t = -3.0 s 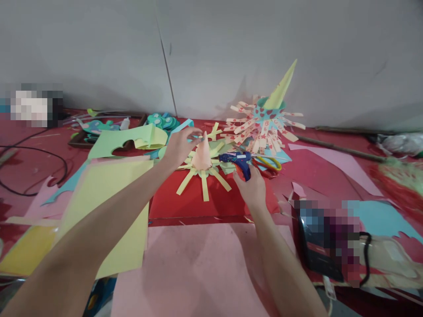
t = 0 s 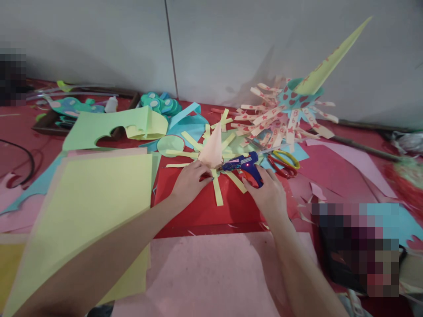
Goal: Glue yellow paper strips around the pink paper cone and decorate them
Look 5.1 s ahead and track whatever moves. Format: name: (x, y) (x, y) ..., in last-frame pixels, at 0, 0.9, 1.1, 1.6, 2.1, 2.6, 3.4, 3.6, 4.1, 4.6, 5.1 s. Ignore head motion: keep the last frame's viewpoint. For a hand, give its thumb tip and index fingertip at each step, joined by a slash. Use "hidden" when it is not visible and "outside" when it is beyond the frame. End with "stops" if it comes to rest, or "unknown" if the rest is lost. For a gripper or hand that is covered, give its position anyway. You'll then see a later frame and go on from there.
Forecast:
blue hot glue gun: (246, 164) (257, 160) (256, 161) stops
left hand: (211, 177)/(210, 178) (209, 190)/(217, 187) (214, 188)/(215, 186) (218, 191)/(216, 181) (217, 191)/(216, 180) (218, 190)/(216, 180) (217, 190)/(217, 179) (217, 190)/(217, 179) (218, 190)/(216, 180) (218, 190)/(217, 180) (216, 183)/(216, 175)
right hand: (245, 177)/(253, 166) (250, 173)/(262, 164) (249, 173)/(262, 164) (247, 173)/(259, 165) stops

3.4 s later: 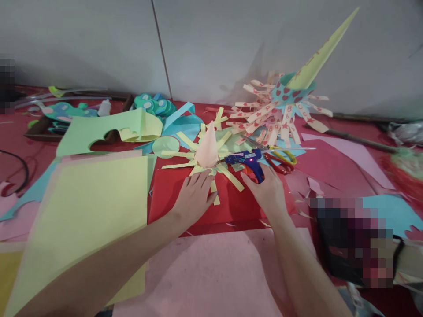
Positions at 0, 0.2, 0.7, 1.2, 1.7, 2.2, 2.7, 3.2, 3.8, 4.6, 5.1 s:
blue hot glue gun: (249, 160) (248, 160) (248, 160) (248, 160) (250, 160) (257, 156) (275, 148) (265, 151) (246, 160) (243, 164) (240, 164)
pink paper cone with yellow strips: (208, 152) (207, 152) (207, 152) (207, 152) (208, 151) (210, 151) (218, 141) (208, 156) (204, 153) stops
left hand: (214, 190)/(213, 179) (214, 190)/(213, 179) (215, 190)/(213, 179) (215, 190)/(213, 179) (212, 183)/(212, 174) (211, 138)/(209, 125) (226, 121)/(221, 111) (212, 142)/(209, 133) (201, 167)/(202, 167) (211, 178)/(206, 174) (210, 179)/(205, 176)
right hand: (243, 171)/(254, 163) (243, 171)/(253, 164) (243, 172)/(253, 163) (243, 171)/(253, 164) (243, 171)/(253, 163) (253, 165)/(260, 159) (273, 158)/(275, 154) (259, 162)/(266, 156) (242, 172)/(250, 165) (240, 177)/(249, 168) (240, 177)/(246, 166)

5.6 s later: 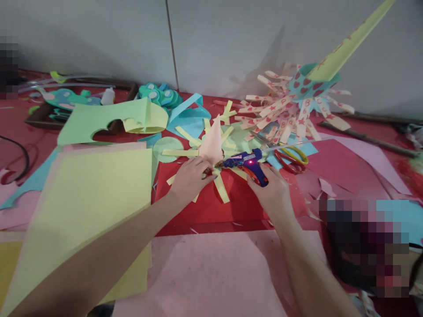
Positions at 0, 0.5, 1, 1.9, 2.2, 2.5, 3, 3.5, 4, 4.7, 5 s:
left hand: (215, 175)/(211, 172) (216, 175)/(211, 172) (215, 175)/(212, 173) (216, 174)/(210, 173) (217, 176)/(212, 172) (219, 178)/(215, 172) (219, 179)/(215, 172) (218, 179)/(215, 166) (223, 187)/(215, 165) stops

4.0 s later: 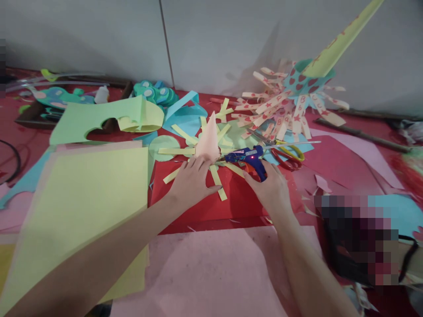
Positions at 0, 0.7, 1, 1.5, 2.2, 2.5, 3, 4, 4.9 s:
blue hot glue gun: (250, 157) (250, 157) (250, 157) (250, 157) (252, 156) (255, 155) (268, 150) (280, 143) (263, 149)
pink paper cone with yellow strips: (208, 144) (208, 145) (208, 145) (208, 145) (209, 145) (209, 146) (209, 133) (203, 142) (207, 147)
left hand: (220, 185)/(212, 163) (220, 187)/(210, 164) (220, 187)/(212, 163) (220, 187)/(212, 163) (197, 157)/(199, 154) (204, 146)/(200, 123) (212, 136)/(209, 107) (209, 141)/(201, 123) (203, 151)/(199, 148)
right hand: (246, 171)/(255, 161) (246, 172)/(256, 161) (245, 171)/(255, 161) (245, 171)/(255, 161) (247, 170)/(256, 161) (251, 167)/(259, 159) (261, 162)/(269, 155) (269, 157)/(281, 149) (256, 162)/(265, 153)

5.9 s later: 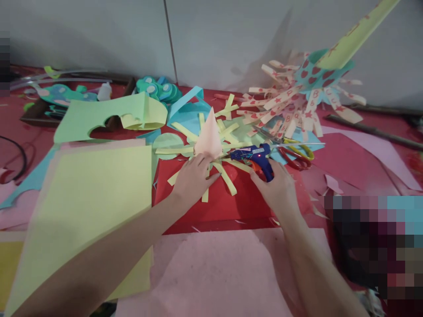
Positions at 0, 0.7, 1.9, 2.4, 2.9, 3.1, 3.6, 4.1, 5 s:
left hand: (218, 173)/(213, 162) (212, 169)/(214, 170) (212, 169)/(214, 170) (212, 169)/(213, 170) (212, 169)/(213, 170) (211, 169)/(214, 165) (212, 170)/(212, 165) (221, 182)/(214, 165) (223, 183)/(218, 165)

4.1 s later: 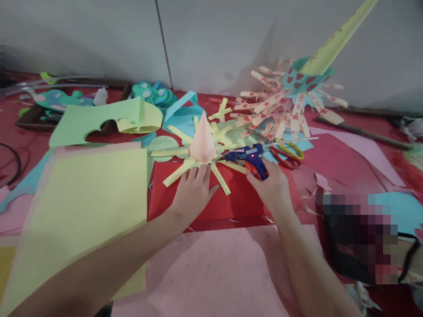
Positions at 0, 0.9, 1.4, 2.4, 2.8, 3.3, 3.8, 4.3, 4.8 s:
left hand: (216, 183)/(208, 166) (217, 184)/(212, 166) (214, 180)/(214, 170) (215, 180)/(217, 177) (215, 180)/(217, 177) (214, 183)/(216, 178) (211, 181)/(217, 178) (200, 164)/(204, 160) (192, 164)/(193, 148)

